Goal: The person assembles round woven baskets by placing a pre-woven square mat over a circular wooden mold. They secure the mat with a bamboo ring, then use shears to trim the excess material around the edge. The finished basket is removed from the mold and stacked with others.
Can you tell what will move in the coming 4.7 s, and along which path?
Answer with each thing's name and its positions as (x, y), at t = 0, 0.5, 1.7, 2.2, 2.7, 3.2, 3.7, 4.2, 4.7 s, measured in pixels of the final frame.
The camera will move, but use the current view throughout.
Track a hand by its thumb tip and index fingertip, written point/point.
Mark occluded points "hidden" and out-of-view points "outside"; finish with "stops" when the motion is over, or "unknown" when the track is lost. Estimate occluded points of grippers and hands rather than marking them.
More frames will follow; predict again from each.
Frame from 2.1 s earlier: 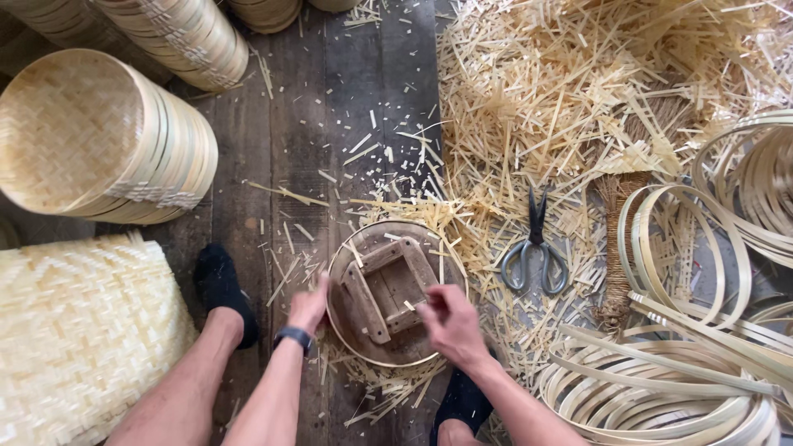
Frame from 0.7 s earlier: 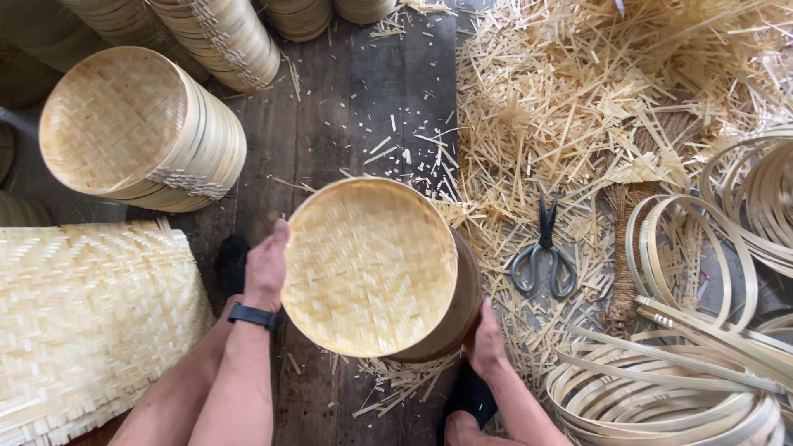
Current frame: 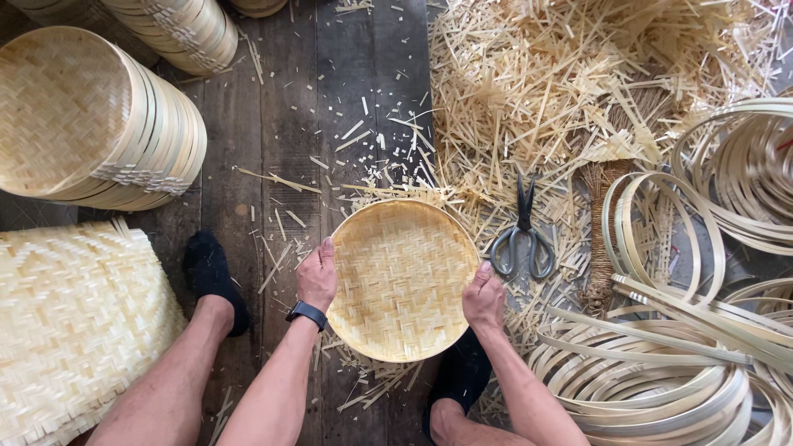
round woven bamboo basket: (403, 281) (376, 276) outside (17, 105) (3, 103) outside stops
round wooden mold: hidden hidden hidden (387, 279) (381, 282) (355, 287) (325, 300) (268, 342) (268, 342)
square woven bamboo mat: (74, 328) (74, 328) (74, 328) (74, 328) (74, 328) (70, 312) outside (321, 220) (368, 267)
left hand: (330, 239)/(333, 253) (439, 338)/(438, 309) (90, 171)/(97, 150) (105, 172)/(113, 150) (88, 175)/(76, 151) outside outside (146, 332)/(144, 324) (201, 273)/(211, 272)
right hand: (485, 263)/(471, 287) (478, 316)/(457, 323) unknown

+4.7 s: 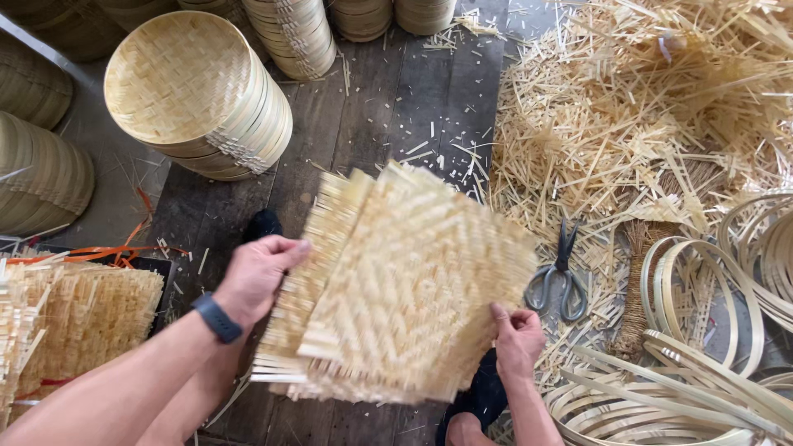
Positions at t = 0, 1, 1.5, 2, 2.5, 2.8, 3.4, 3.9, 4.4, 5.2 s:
square woven bamboo mat: (403, 287) (410, 278) (408, 275) (430, 275) (408, 275) (409, 275) (413, 278) stops
small bundle of bamboo rings: (706, 310) (706, 310) (706, 310) (706, 310) (706, 310) (706, 310) outside (635, 314) stops
large bundle of bamboo rings: (657, 406) (657, 406) (657, 406) (657, 406) (657, 406) (657, 406) (657, 406) outside (685, 435) outside
left hand: (302, 246)/(306, 248) (318, 284)/(307, 278) (344, 280)/(331, 282) (371, 307)/(367, 312) (348, 286)/(340, 280) (346, 281)/(332, 266) (351, 277)/(324, 262) stops
right hand: (499, 304)/(508, 309) (469, 287)/(501, 262) (403, 321)/(407, 282) (409, 327)/(414, 288) (430, 311)/(440, 276) (668, 329)/(688, 313) outside (670, 420)/(748, 362) outside (715, 349)/(749, 365)

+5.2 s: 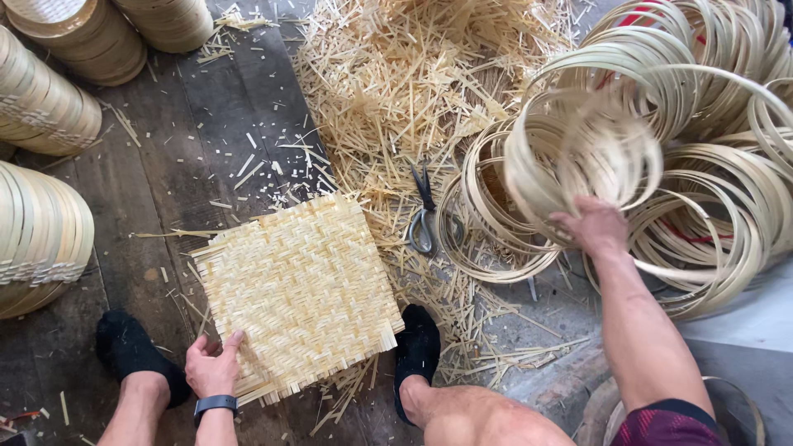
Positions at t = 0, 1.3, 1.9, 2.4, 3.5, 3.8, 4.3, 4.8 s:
square woven bamboo mat: (299, 296) (281, 302) stops
single bamboo ring: hidden (273, 240) (334, 371) (357, 379) (281, 306) (288, 314) (288, 290) (295, 294)
large bundle of bamboo rings: (582, 161) (557, 164) stops
left hand: (239, 335)/(202, 340) (173, 277)/(201, 272) (217, 304)/(244, 312) (202, 294)/(278, 337) (142, 279)/(170, 296) (142, 281)/(150, 315) (191, 303)/(198, 311) (224, 324)/(214, 319)
right hand: (551, 222)/(575, 221) (320, 272)/(315, 228) (249, 295)/(300, 258) (259, 319)/(292, 304) (362, 203)/(343, 198) (344, 226)/(330, 224) (353, 249)/(354, 233) (359, 262)/(363, 248)

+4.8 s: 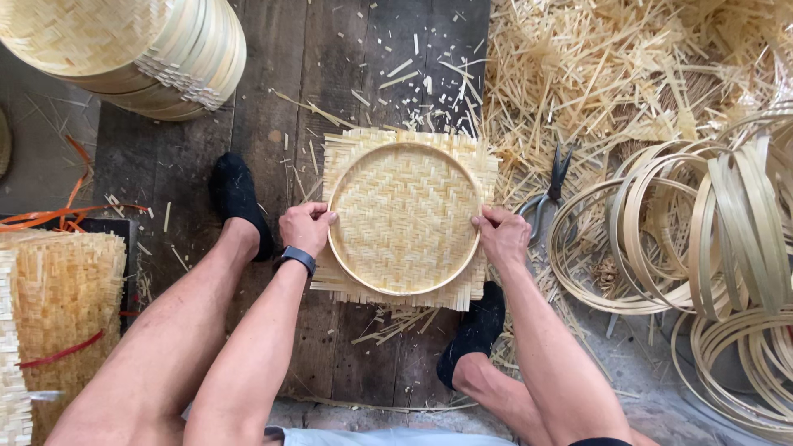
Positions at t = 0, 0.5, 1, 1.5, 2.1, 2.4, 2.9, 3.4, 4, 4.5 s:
square woven bamboo mat: (405, 217) (405, 217) (405, 217) (405, 217) (419, 201) (417, 201) (412, 208) (413, 214) (411, 222) (405, 228)
single bamboo ring: (404, 218) (403, 213) (408, 217) (408, 215) (421, 217) (420, 218) (415, 225) (414, 229) (412, 230) (408, 234)
left hand: (333, 214)/(326, 205) (334, 209)/(329, 201) (338, 213)/(333, 209) (339, 211)/(333, 207) (417, 141)/(417, 141) (415, 140)/(411, 140) (413, 145)/(415, 147) (416, 146)/(403, 161) (414, 144)/(399, 146) (341, 186)/(339, 203)
right hand: (477, 219)/(485, 207) (473, 213)/(480, 208) (478, 217)/(484, 212) (481, 219)/(486, 214) (396, 279)/(380, 237) (384, 288)/(383, 239) (422, 176)/(424, 153) (442, 134)/(440, 140) (467, 147)/(467, 159) (352, 163)/(382, 164)

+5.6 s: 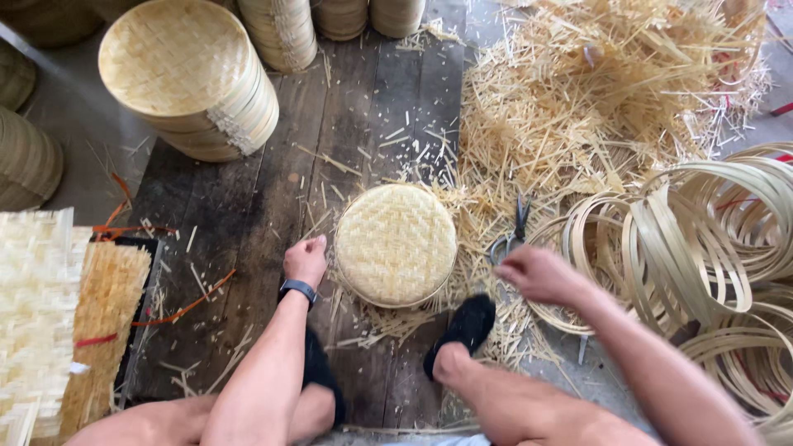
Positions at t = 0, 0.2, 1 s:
square woven bamboo mat: (395, 244) (392, 274) (404, 293)
single bamboo ring: (395, 249) (392, 280) hidden
left hand: (322, 237)/(316, 243) (325, 258)/(321, 261) (319, 270)/(348, 276)
right hand: (500, 273)/(512, 279) (460, 287)/(463, 286) (483, 274)/(461, 271)

